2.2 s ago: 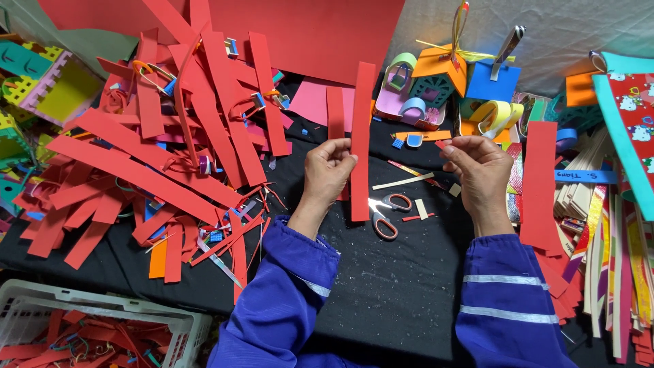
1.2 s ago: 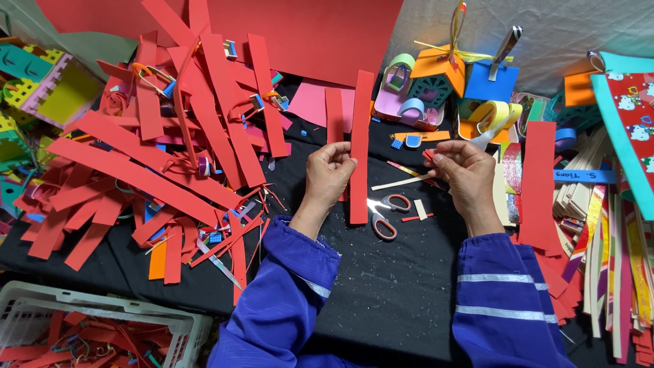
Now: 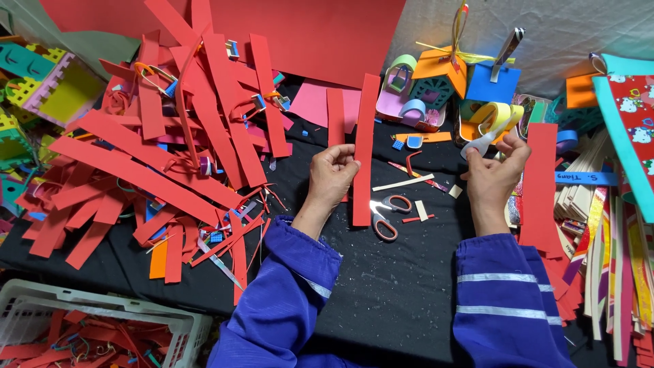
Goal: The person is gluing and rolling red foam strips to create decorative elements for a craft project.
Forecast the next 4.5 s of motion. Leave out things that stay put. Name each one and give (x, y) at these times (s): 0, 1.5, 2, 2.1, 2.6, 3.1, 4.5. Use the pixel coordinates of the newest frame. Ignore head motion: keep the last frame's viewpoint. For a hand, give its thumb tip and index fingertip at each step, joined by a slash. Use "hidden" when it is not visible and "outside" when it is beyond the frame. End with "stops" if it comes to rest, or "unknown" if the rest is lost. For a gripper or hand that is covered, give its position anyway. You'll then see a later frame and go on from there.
narrower long red foam strip: (364, 150) (318, 132) (313, 139) stops
wider long red foam strip: (336, 137) (336, 137) (336, 137) (328, 141) (353, 144) (369, 148) (368, 147)
white glue bottle: (478, 146) (468, 140) (453, 143) (450, 144) (428, 152) (416, 153) (425, 150)
left hand: (357, 164)/(355, 147) (311, 148)/(308, 123) (344, 168)/(329, 137) (337, 163)/(327, 137) (345, 173)/(347, 145) (361, 179)/(363, 148) (363, 178)/(363, 147)
right hand: (473, 147)/(507, 137) (466, 145)/(475, 131) (454, 149)/(461, 132) (451, 149)/(458, 132) (427, 157)/(431, 138) (414, 158)/(422, 139) (422, 153)/(429, 136)

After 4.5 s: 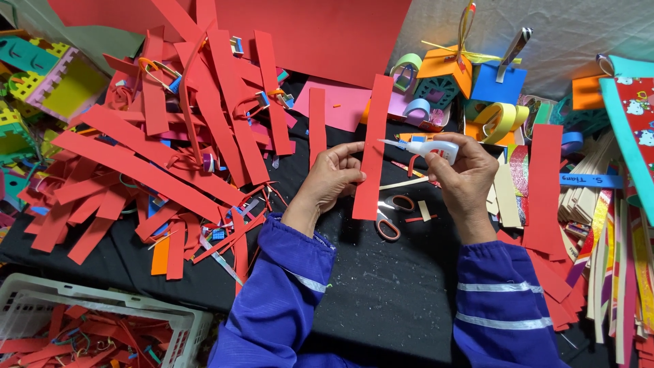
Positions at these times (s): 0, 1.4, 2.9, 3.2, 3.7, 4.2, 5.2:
wider long red foam strip: (373, 147) (370, 146) (361, 138) stops
white glue bottle: (430, 150) (439, 148) (482, 139) (469, 144) (466, 149) (466, 148) (471, 150)
left hand: (366, 177)/(366, 147) (364, 175)/(363, 144) (358, 168)/(355, 137) stops
right hand: (426, 153)/(434, 136) (436, 152)/(445, 138) (473, 147)/(490, 125) (454, 151)/(464, 139) (448, 157)/(465, 143) (453, 156)/(472, 140) (466, 155)/(488, 139)

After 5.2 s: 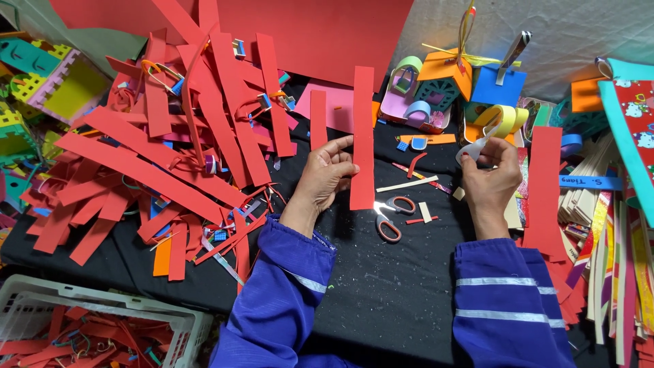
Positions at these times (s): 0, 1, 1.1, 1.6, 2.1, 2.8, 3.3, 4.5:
wider long red foam strip: (363, 139) (379, 149) (381, 151) (392, 164) (397, 166) stops
small thin red foam strip: (413, 164) (412, 169) (414, 161) (411, 159) (407, 157) (401, 156) stops
left hand: (359, 170)/(356, 138) (370, 178)/(370, 150) (372, 179)/(372, 151) (381, 188)/(384, 161) (382, 192)/(389, 164) (389, 193)/(395, 167) stops
right hand: (467, 157)/(489, 141) (418, 167)/(414, 166) (422, 161)/(417, 158) (424, 153)/(412, 149) (416, 147)/(419, 143) (409, 148)/(414, 146) (406, 149)/(411, 147) (405, 151)/(409, 149)

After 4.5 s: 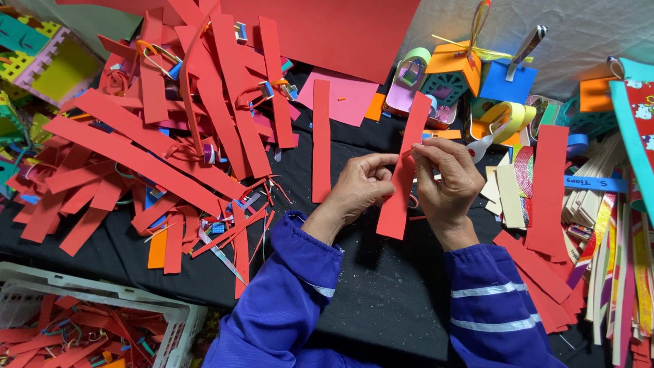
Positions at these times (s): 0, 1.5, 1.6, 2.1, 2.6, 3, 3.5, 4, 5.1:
wider long red foam strip: (405, 165) (403, 160) (403, 159) (404, 160) (405, 158) (406, 158) (403, 159) (403, 160) (403, 150)
left hand: (393, 190)/(401, 161) (392, 186)/(398, 157) (392, 186)/(396, 156) (392, 187)/(397, 158) (392, 186)/(398, 158) (392, 187)/(398, 158) (391, 187)/(398, 157) (391, 188)/(399, 158) (387, 179)/(394, 147)
right hand: (415, 147)/(419, 145) (418, 149)/(412, 147) (419, 150)/(411, 147) (424, 151)/(411, 148) (425, 150)/(412, 147) (428, 149)/(414, 145) (416, 151)/(408, 150) (418, 152)/(406, 151) (419, 152)/(410, 139)

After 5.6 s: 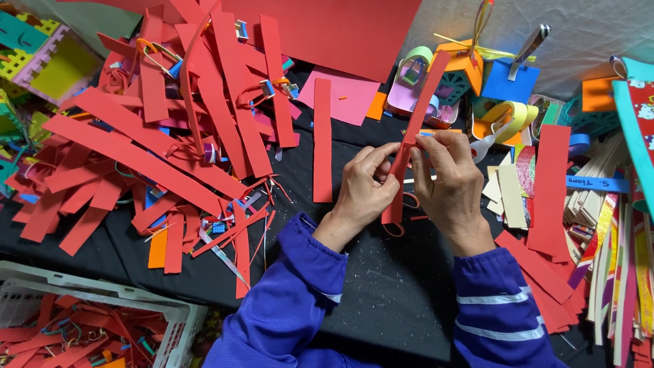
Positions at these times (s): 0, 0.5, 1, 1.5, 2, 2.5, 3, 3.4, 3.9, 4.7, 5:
wider long red foam strip: (408, 146) (410, 149) (411, 149) (410, 149) (411, 149) (410, 145) (396, 130) (405, 136) (401, 136) stops
small thin red foam strip: (412, 144) (415, 147) (416, 147) (415, 147) (416, 147) (426, 151) (415, 136) (423, 148) (414, 151) (410, 157) (413, 158)
left hand: (389, 176)/(400, 142) (393, 176)/(407, 143) (394, 178)/(408, 146) (395, 179)/(408, 148) (395, 179)/(409, 148) (395, 176)/(404, 143) (384, 162)/(385, 132) (390, 161)/(397, 138) stops
right hand: (415, 146)/(418, 136) (421, 146)/(419, 145) (421, 146)/(418, 148) (419, 146)/(418, 150) (419, 147)/(419, 150) (418, 146)/(425, 131) (431, 145)/(442, 127) (444, 142)/(454, 142) (421, 154)/(430, 134) (423, 149)/(426, 142) (417, 152)/(429, 144)

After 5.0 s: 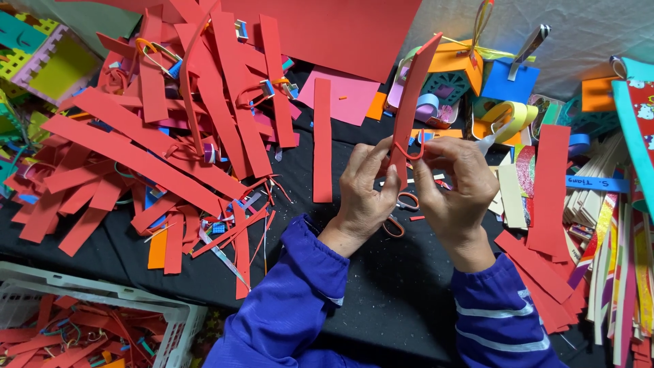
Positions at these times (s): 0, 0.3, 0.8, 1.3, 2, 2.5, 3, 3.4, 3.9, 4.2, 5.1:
small thin red foam strip: (413, 158) (412, 164) (413, 156) (413, 157) (413, 161) (413, 163) (413, 145) (409, 138) (414, 148) stops
left hand: (392, 165)/(394, 138) (391, 165)/(394, 139) (391, 165)/(393, 138) (392, 166)/(395, 137) (395, 170)/(400, 141) (396, 173)/(402, 143) (398, 178)/(399, 143) (390, 176)/(390, 144) (399, 184)/(402, 149) (398, 184)/(402, 148) (400, 186)/(409, 151)
right hand: (417, 152)/(429, 144) (414, 151)/(421, 155) (422, 150)/(424, 144) (421, 152)/(422, 144) (419, 152)/(421, 147) (418, 152)/(417, 149) (425, 150)/(428, 136) (425, 151)/(426, 131) (422, 146)/(420, 136) (423, 144)/(422, 136) (425, 148)/(425, 138)

